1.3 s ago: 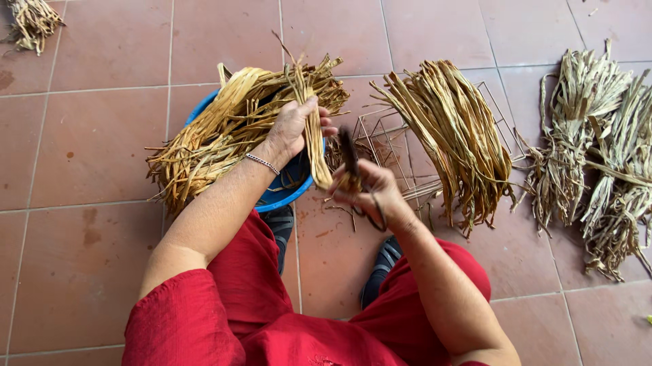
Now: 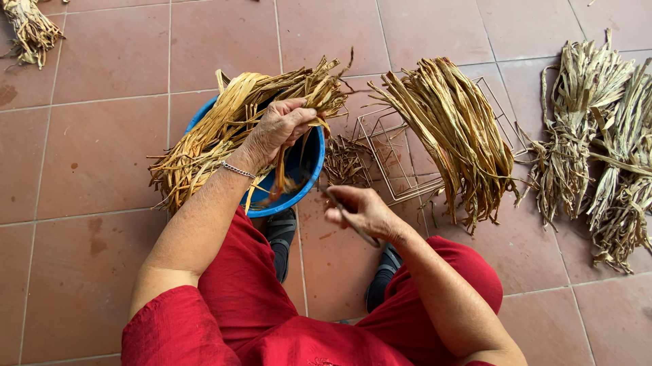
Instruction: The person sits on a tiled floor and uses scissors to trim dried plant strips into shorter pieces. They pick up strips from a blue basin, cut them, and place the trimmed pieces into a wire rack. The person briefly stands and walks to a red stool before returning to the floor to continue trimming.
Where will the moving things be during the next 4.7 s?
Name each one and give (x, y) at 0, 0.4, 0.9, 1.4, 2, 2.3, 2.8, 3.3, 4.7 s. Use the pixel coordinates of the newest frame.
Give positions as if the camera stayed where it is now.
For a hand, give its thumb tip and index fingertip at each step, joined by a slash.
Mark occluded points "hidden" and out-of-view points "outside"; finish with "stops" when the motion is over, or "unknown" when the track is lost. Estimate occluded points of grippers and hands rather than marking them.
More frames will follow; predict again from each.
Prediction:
black metal scissors: (343, 211) (358, 172) (361, 168) (361, 167) (362, 168) (356, 163) (355, 164) (405, 142) (362, 168)
small bunch of dried plant strips: (295, 122) (303, 127) (303, 139) (304, 138) (305, 141) (308, 139) (296, 141) (303, 152) (284, 139)
left hand: (312, 112)/(316, 117) (318, 124)/(324, 132) (327, 140)/(330, 148) (327, 139)/(329, 147) (330, 142)/(331, 150) (336, 139)/(333, 151) (324, 141)/(317, 153) (327, 153)/(330, 159) (298, 142)/(308, 136)
right hand: (328, 213)/(323, 193) (352, 165)/(344, 157) (350, 164)/(354, 149) (350, 161)/(355, 166) (359, 155)/(346, 166) (364, 143)/(337, 159) (362, 154)/(339, 157) (425, 126)/(385, 135) (376, 149)/(344, 165)

